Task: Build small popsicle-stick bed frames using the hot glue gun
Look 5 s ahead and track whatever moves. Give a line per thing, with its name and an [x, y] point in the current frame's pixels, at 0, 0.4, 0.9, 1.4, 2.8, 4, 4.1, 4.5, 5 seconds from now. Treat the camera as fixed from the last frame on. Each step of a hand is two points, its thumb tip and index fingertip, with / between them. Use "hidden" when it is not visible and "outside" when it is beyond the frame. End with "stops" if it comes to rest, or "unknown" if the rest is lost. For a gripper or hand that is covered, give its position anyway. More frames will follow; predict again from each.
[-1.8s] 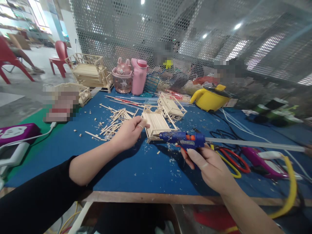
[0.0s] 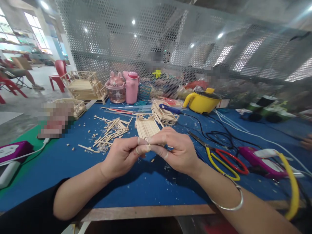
left hand: [149, 146]/[147, 154] [134, 140]/[136, 137] [144, 147]/[143, 147] [144, 147]/[144, 147] [145, 147]/[144, 146] [145, 147]/[146, 146] [145, 147]/[146, 145] [145, 146]/[145, 146] [145, 145]/[141, 141]
right hand: [149, 148]/[147, 146] [154, 142]/[150, 143] [149, 142]/[144, 141] [148, 143]/[143, 141] [148, 142]/[145, 144] [148, 142]/[145, 144] [147, 142]/[145, 143] [147, 144]/[146, 141] [154, 140]/[151, 139]

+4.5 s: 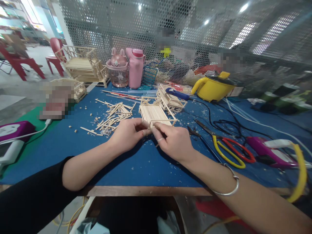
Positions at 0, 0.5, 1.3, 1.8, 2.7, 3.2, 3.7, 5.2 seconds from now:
blue hot glue gun: [178, 94] [178, 94] [178, 94] [178, 94] [179, 95] [175, 93] [187, 86] [176, 109]
left hand: [151, 131]/[151, 131] [152, 130]/[147, 126] [149, 124]/[150, 122] [150, 127]/[150, 124] [141, 123]/[141, 122] [137, 120]/[140, 121] [140, 120]/[138, 124] [138, 122]/[138, 117]
right hand: [154, 128]/[152, 126] [163, 124]/[159, 124] [164, 124]/[151, 122] [163, 123]/[155, 116] [187, 100]/[182, 91] [175, 100]/[175, 95] [186, 104]/[184, 101] [178, 125]/[165, 114]

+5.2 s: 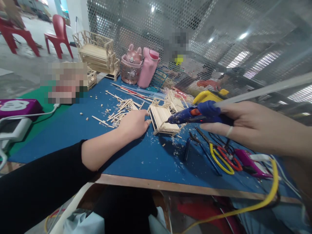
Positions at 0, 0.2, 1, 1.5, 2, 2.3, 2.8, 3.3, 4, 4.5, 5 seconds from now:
blue hot glue gun: [197, 114] [201, 114] [239, 80] [185, 104] [189, 106] stops
left hand: [150, 120]/[148, 116] [150, 121]/[148, 116] [151, 120]/[151, 115] [150, 127]/[157, 120] [158, 133]/[154, 127] [158, 133]/[154, 127] [157, 133]/[155, 126] [160, 136]/[156, 126] [163, 133]/[158, 128] stops
right hand: [201, 129]/[187, 117] [203, 127]/[189, 117] [224, 94]/[222, 91] [189, 107]/[186, 104] [203, 106]/[197, 97] [185, 123]/[177, 115] [170, 145]/[164, 143] [174, 131]/[169, 131] [168, 129]/[165, 128] stops

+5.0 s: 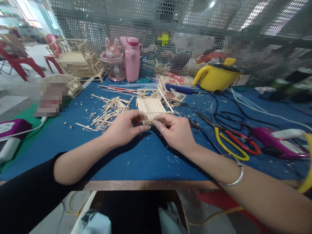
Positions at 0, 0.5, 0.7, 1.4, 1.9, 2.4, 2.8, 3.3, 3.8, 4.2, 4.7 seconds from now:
left hand: [150, 127]/[146, 122] [134, 117]/[146, 109] [141, 116]/[146, 111] [144, 115]/[146, 114] [141, 120]/[147, 115] [137, 118]/[146, 114] [136, 120]/[140, 103] [150, 125]/[143, 97] [151, 126]/[144, 99] [145, 125]/[142, 100] [147, 125]/[144, 100]
right hand: [154, 122]/[151, 122] [155, 122]/[152, 122] [155, 122]/[152, 122] [154, 122]/[153, 122] [155, 121]/[153, 122] [155, 122]/[152, 122] [155, 121]/[152, 121] [154, 122]/[151, 121] [155, 122]/[152, 122] [157, 133]/[154, 132] [152, 122]/[149, 120]

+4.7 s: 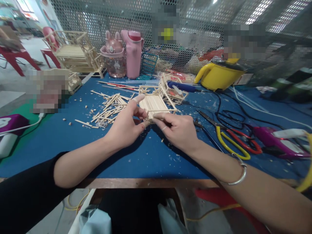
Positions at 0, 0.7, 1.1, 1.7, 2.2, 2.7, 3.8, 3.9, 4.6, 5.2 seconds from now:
blue hot glue gun: [182, 86] [182, 86] [182, 86] [182, 86] [182, 86] [182, 86] [182, 86] [182, 86] [179, 86] [203, 55]
left hand: [149, 123]/[146, 97] [148, 125]/[145, 96] [147, 123]/[144, 97] [151, 121]/[152, 121] [152, 118]/[154, 121] [150, 122]/[154, 121] [90, 64]/[86, 65] [90, 62]/[89, 68] [133, 100]/[125, 114] [132, 99]/[134, 105]
right hand: [155, 119]/[151, 117] [154, 120]/[149, 116] [157, 121]/[150, 116] [159, 122]/[149, 115] [160, 122]/[151, 116] [159, 121]/[151, 116] [173, 120]/[164, 117] [175, 123]/[169, 124] [175, 90]/[176, 85] [196, 63]/[190, 65]

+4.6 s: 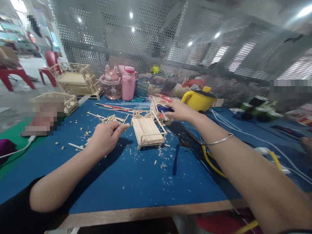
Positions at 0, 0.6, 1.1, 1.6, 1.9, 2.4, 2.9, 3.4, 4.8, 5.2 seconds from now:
blue hot glue gun: [167, 110] [182, 90] [193, 150] [179, 150] [177, 149] [176, 148] [187, 151] [173, 108] [168, 114] [168, 114]
left hand: [127, 125]/[119, 137] [126, 124]/[127, 129] [127, 122]/[120, 136] [131, 128]/[126, 136] [131, 131]/[127, 136] [131, 131]/[127, 136] [131, 131]/[128, 136] [133, 130]/[129, 137] [131, 144]/[136, 124] [132, 144]/[136, 125]
right hand: [163, 113]/[164, 109] [177, 95]/[173, 95] [185, 161]/[175, 149] [175, 159]/[168, 145] [174, 159]/[167, 145] [174, 158]/[167, 144] [184, 159]/[178, 150] [172, 111]/[170, 105] [149, 141]/[145, 140] [149, 141]/[144, 141]

